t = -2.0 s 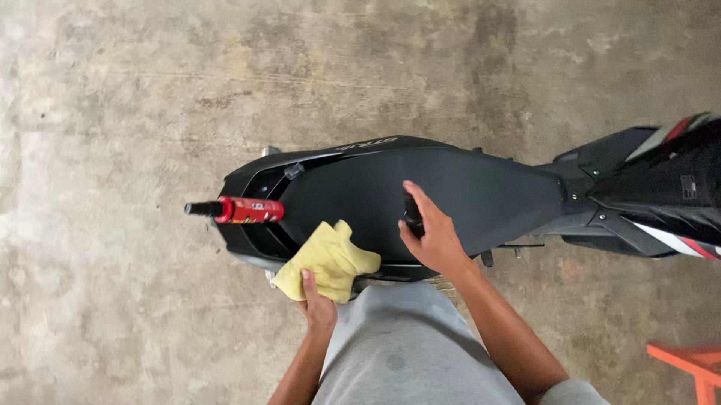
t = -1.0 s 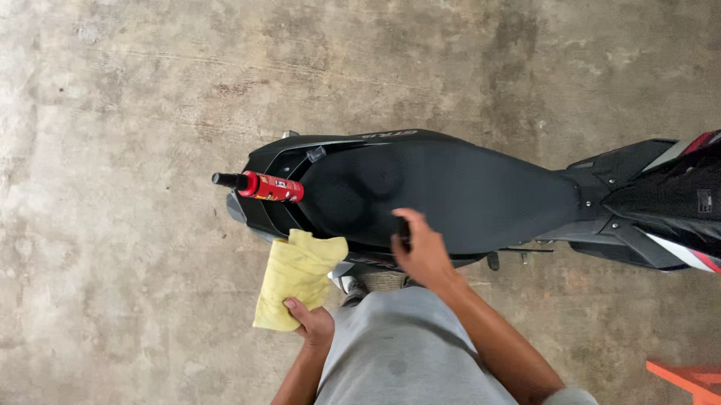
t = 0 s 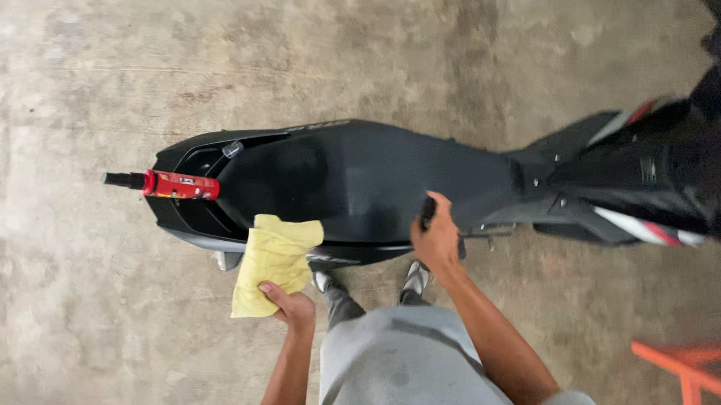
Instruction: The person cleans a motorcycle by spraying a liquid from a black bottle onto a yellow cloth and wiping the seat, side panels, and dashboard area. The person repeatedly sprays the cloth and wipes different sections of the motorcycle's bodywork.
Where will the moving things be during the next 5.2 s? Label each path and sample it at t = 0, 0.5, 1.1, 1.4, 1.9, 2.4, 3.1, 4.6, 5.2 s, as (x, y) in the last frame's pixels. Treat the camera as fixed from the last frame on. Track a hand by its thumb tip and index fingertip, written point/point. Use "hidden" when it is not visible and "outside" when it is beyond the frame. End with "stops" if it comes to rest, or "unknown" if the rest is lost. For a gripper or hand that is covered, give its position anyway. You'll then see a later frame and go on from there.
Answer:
yellow cloth: (274, 262) (285, 178) (283, 174) (328, 132) (300, 168) (350, 188) (357, 140) (378, 148) (325, 128)
black spray bottle: (427, 214) (441, 207) (429, 200) (436, 211) (432, 203) (445, 203) (442, 200) (445, 206) (433, 185)
left hand: (266, 285)/(256, 265) (314, 205)/(293, 168) (313, 204)/(302, 165) (349, 154)/(352, 120) (325, 206)/(325, 162) (363, 230)/(376, 201) (375, 173)/(383, 146) (397, 182)/(403, 156) (349, 147)/(346, 119)
right hand: (416, 218)/(432, 191) (428, 213)/(443, 179) (417, 198)/(445, 169) (423, 203)/(454, 179) (419, 199)/(446, 173) (432, 198)/(464, 177) (428, 197)/(458, 172) (431, 200)/(462, 176) (420, 187)/(439, 158)

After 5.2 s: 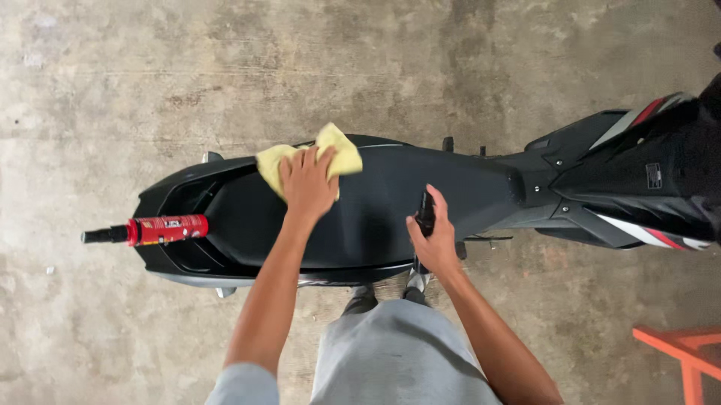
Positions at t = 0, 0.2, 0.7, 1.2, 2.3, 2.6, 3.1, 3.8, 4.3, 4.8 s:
yellow cloth: (309, 161) (322, 155) (320, 147) (349, 141) (440, 167) (449, 192) (462, 165) (450, 177) (453, 202) (459, 177)
black spray bottle: (425, 218) (418, 191) (452, 174) (472, 199) (518, 233) (521, 237) (519, 237) (518, 228) (523, 235) (529, 240)
left hand: (335, 178)/(330, 149) (342, 153)/(336, 140) (344, 150)/(337, 141) (370, 155)/(365, 137) (463, 190)/(467, 161) (447, 226)/(476, 207) (480, 183)/(473, 175) (455, 218)/(479, 185) (457, 232)/(459, 222) (469, 209)/(485, 186)
right hand: (411, 221)/(430, 188) (403, 189)/(420, 155) (442, 177)/(456, 146) (466, 200)/(484, 175) (508, 222)/(545, 211) (510, 226)/(547, 217) (507, 229)/(546, 221) (505, 221)/(540, 212) (512, 223)/(550, 214) (519, 229)/(555, 222)

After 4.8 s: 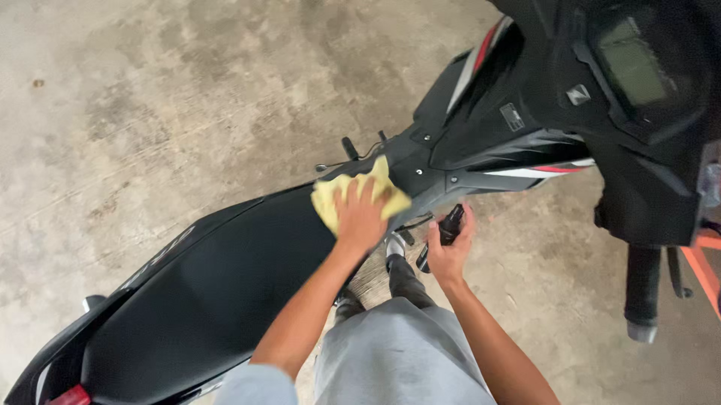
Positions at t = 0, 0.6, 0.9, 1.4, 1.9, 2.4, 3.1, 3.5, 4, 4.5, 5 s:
yellow cloth: (358, 194) (319, 190) (364, 200) (377, 218) (370, 245) (361, 245) (370, 239) (314, 293) (373, 243) (318, 298) (368, 229)
black spray bottle: (445, 232) (442, 229) (437, 231) (437, 227) (426, 258) (437, 294) (448, 298) (418, 289) (446, 296) (431, 289) (449, 296)
left hand: (383, 219)/(388, 190) (340, 191)/(334, 184) (388, 228)/(399, 202) (390, 250)/(387, 241) (381, 273)/(379, 261) (369, 284)/(370, 266) (381, 262)/(379, 246) (329, 324)/(332, 307) (378, 271)/(375, 258) (329, 330)/(338, 313) (394, 248)/(401, 226)
right hand: (431, 224)/(462, 203) (426, 228)/(453, 205) (422, 227)/(451, 204) (422, 223)/(450, 199) (412, 255)/(433, 230) (424, 292)/(449, 270) (433, 296)/(454, 269) (406, 290)/(421, 261) (429, 293)/(452, 266) (416, 289)/(435, 261) (433, 295)/(455, 268)

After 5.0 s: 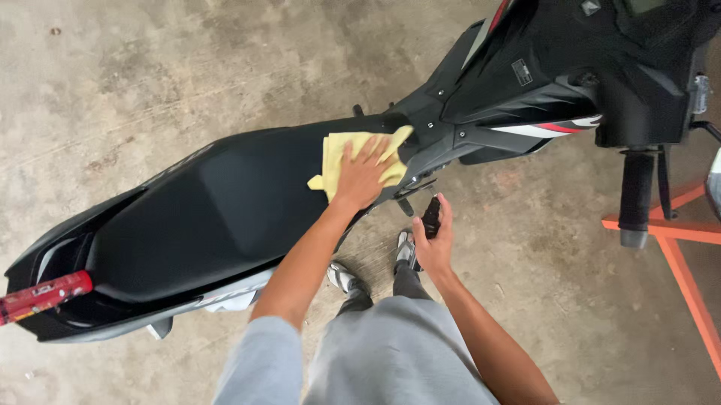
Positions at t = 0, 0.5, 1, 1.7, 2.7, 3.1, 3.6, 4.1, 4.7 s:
yellow cloth: (360, 160) (338, 160) (337, 168) (378, 140) (360, 129) (381, 111) (368, 90) (392, 79) (427, 64)
black spray bottle: (430, 222) (427, 219) (430, 215) (440, 210) (437, 129) (439, 135) (413, 144) (447, 146) (468, 142)
left hand: (384, 181)/(392, 159) (344, 179)/(336, 178) (345, 199)/(357, 178) (384, 174)/(394, 156) (370, 152)/(376, 140) (397, 129)/(397, 107) (373, 97)/(376, 104) (406, 93)/(404, 76) (475, 90)/(469, 78)
right hand: (415, 220)/(438, 195) (414, 215)/(437, 190) (415, 216)/(440, 191) (426, 210)/(446, 183) (427, 129)/(453, 105) (430, 132)/(453, 117) (407, 145)/(421, 125) (433, 142)/(464, 129) (456, 138)/(488, 126)

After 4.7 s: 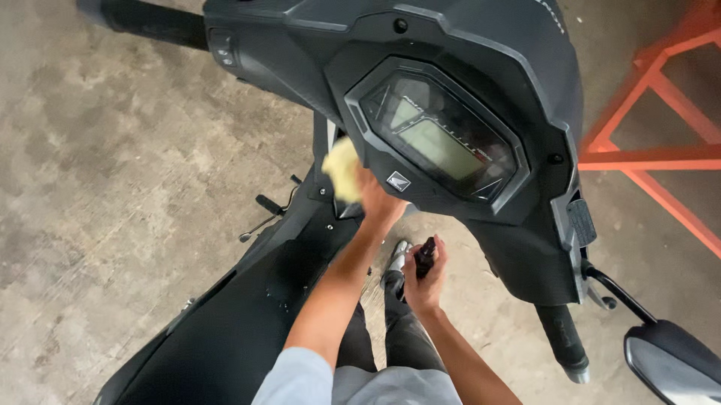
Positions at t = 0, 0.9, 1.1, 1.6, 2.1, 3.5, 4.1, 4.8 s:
yellow cloth: (342, 170) (345, 158) (362, 181) (349, 190) (335, 199) (338, 153) (339, 151) (335, 221)
left hand: (404, 180)/(392, 163) (411, 169)/(400, 148) (391, 212)/(397, 195) (435, 191)/(436, 182) (365, 219)/(343, 198) (371, 172)/(360, 146) (378, 167)/(358, 134) (362, 242)/(353, 208)
right hand: (409, 257)/(435, 237) (418, 254)/(447, 235) (420, 252)/(450, 235) (424, 254)/(454, 239) (414, 256)/(442, 238) (412, 266)/(436, 245) (406, 265)/(429, 244) (402, 267)/(424, 244)

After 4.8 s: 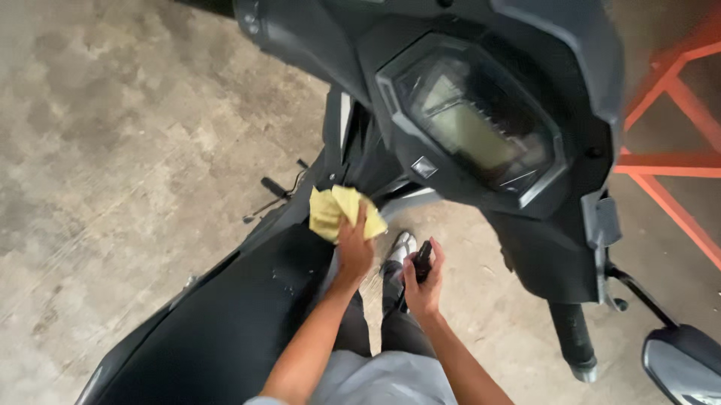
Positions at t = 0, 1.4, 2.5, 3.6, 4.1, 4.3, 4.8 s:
yellow cloth: (341, 213) (331, 133) (266, 224) (336, 249) (349, 261) (347, 265) (349, 258)
black spray bottle: (420, 266) (414, 267) (377, 270) (358, 298) (347, 294) (347, 296) (341, 304)
left hand: (368, 235)/(360, 199) (375, 140)/(372, 112) (250, 233)/(260, 219) (313, 251)/(334, 239) (361, 297)/(362, 283) (351, 285)/(356, 278) (342, 287)/(347, 281)
right hand: (407, 261)/(430, 239) (400, 264)/(424, 242) (368, 272)/(380, 251) (359, 302)/(379, 259) (341, 307)/(371, 256) (344, 311)/(359, 261) (364, 275)/(364, 266)

